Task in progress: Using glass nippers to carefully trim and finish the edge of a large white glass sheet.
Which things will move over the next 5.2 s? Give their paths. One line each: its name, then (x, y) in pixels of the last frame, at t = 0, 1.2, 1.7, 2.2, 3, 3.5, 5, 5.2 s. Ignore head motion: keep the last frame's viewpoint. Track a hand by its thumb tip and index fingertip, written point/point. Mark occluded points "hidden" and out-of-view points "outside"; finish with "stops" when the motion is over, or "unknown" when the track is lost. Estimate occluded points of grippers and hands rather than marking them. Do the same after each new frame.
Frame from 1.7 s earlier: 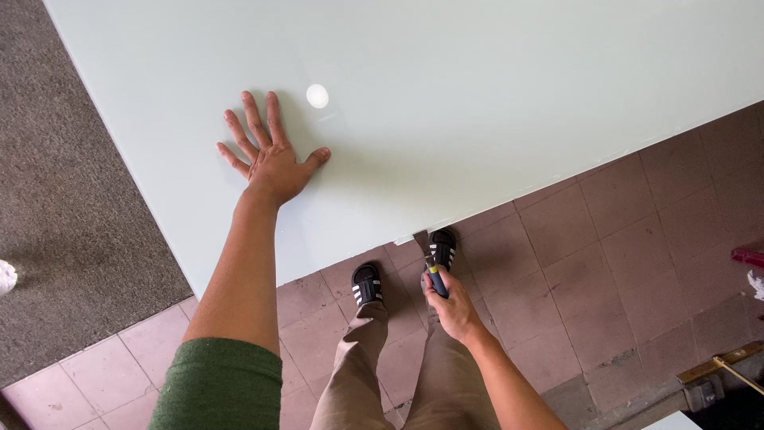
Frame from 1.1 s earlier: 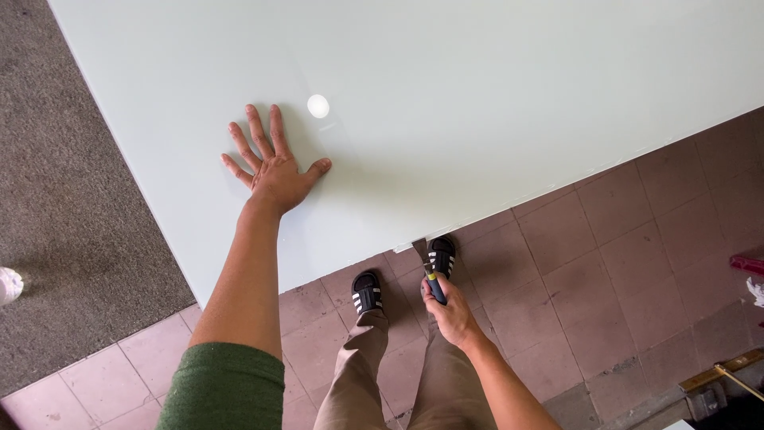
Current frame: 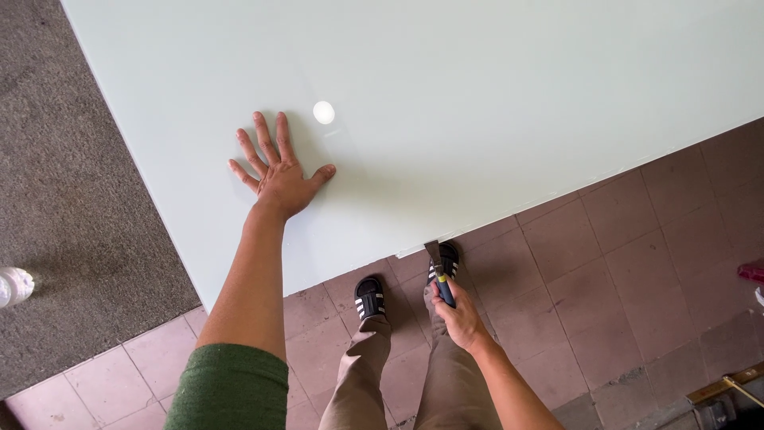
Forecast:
glass nippers with blue and yellow handles: (441, 276) (439, 275) (437, 273) (436, 272) (450, 267) (522, 276) (497, 254) (498, 255)
right hand: (434, 301)/(432, 298) (436, 298)/(432, 295) (435, 296)/(430, 292) (435, 296)/(434, 291) (440, 261)/(444, 267) (501, 285)/(502, 295) (493, 279)/(492, 278) (494, 280)/(485, 274)

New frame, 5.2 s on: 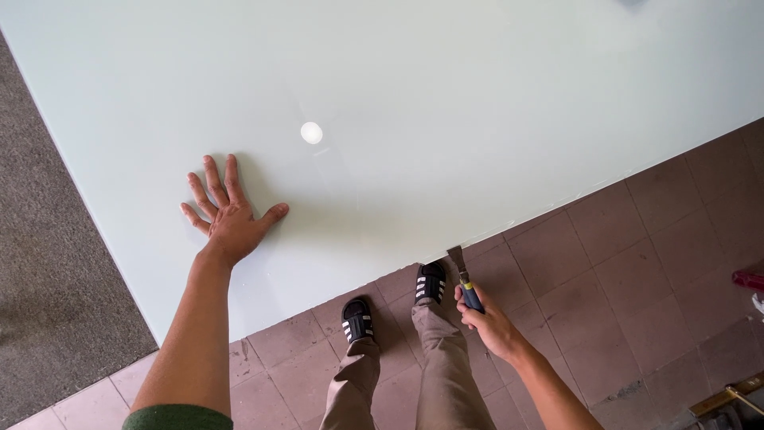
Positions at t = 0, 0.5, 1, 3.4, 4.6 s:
glass nippers with blue and yellow handles: (466, 282) (460, 285) (460, 285) (457, 286) (448, 282)
clear plastic bottle with nozzle cap: hidden hidden hidden (330, 428) (409, 329)
left hand: (286, 204)/(228, 158) (286, 203)/(227, 157) (286, 205)/(227, 157) (343, 427)/(334, 403) (422, 349)/(395, 311)
right hand: (462, 309)/(454, 303) (460, 313)/(455, 312) (463, 319)/(461, 317) (460, 322)/(447, 300) (452, 312)/(450, 309)

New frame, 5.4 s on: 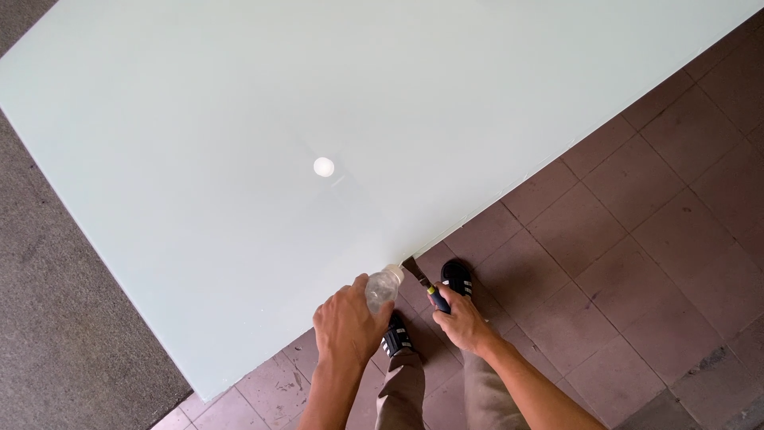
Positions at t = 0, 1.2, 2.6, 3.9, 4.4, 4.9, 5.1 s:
glass nippers with blue and yellow handles: (429, 287) (430, 285) (434, 282) hidden hidden hidden (508, 284)
clear plastic bottle with nozzle cap: (380, 291) (289, 220) stops
left hand: (387, 297)/(370, 292) (323, 246)/(255, 222) (323, 245)/(260, 216) (338, 246)/(272, 212) unknown
right hand: (438, 313)/(436, 310) (439, 310)/(436, 308) (437, 301)/(431, 300) (466, 282)/(465, 288) unknown

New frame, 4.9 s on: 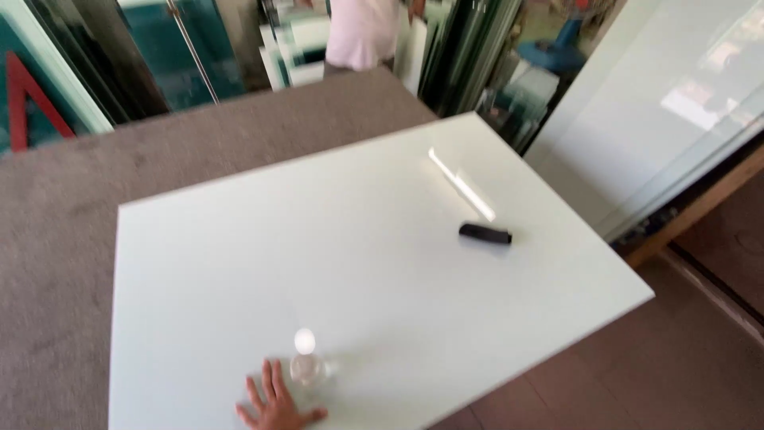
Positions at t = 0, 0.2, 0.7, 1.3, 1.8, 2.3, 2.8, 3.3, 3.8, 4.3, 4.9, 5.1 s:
left hand: (287, 387)/(270, 355) (322, 390)/(264, 341) stops

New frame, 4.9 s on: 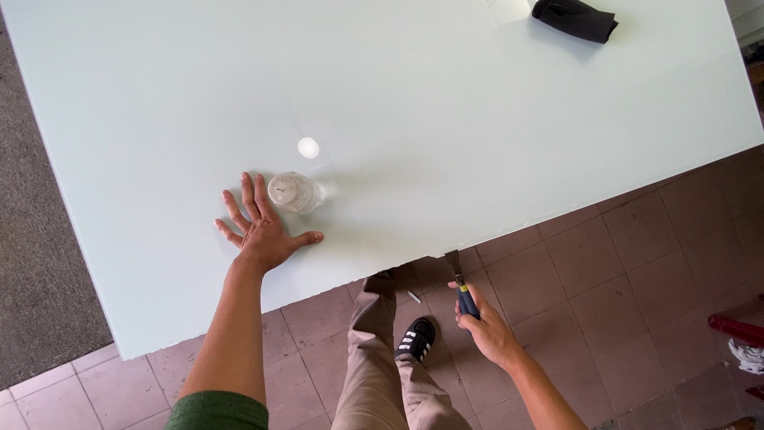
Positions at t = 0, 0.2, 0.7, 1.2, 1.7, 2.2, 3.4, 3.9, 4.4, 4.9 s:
right hand: (465, 321)/(448, 291) (461, 315)/(449, 301) (461, 314)/(452, 308) (460, 314)/(459, 310) (456, 313)/(455, 308) (457, 315)/(451, 310) (455, 315)/(450, 309) (453, 311)/(448, 305) (451, 305)/(446, 302) (447, 300)/(441, 293)

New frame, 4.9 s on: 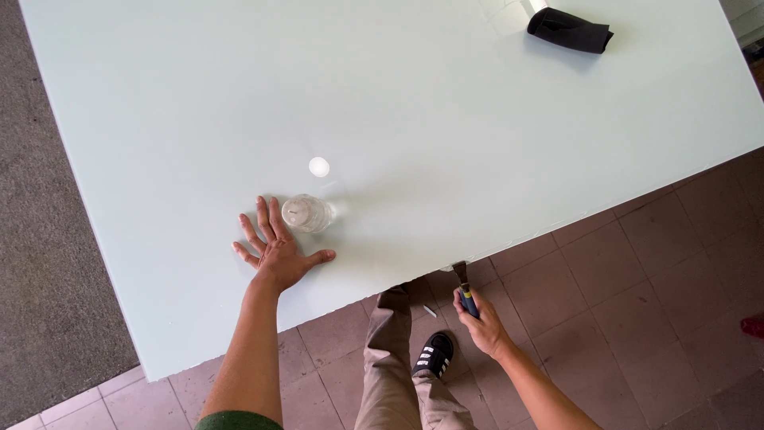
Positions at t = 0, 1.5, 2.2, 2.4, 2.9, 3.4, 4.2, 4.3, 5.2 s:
glass nippers with blue and yellow handles: (466, 290) (541, 384) (502, 310) (493, 300) (493, 293) (487, 295) (485, 291) stops
left hand: (337, 251)/(270, 201) (337, 252)/(270, 200) (336, 248)/(267, 203) (337, 247)/(268, 202) (337, 247)/(267, 202) (336, 247)/(266, 202) (334, 246)/(266, 200) (333, 245)/(265, 202) (338, 229)/(268, 209)
right hand: (461, 313)/(455, 306) (531, 392)/(526, 392) (510, 338)/(493, 310) (505, 329)/(496, 317) (499, 321)/(484, 308) (486, 314)/(486, 319) (488, 319)/(481, 314) (495, 325)/(485, 313) (492, 309)/(487, 310)

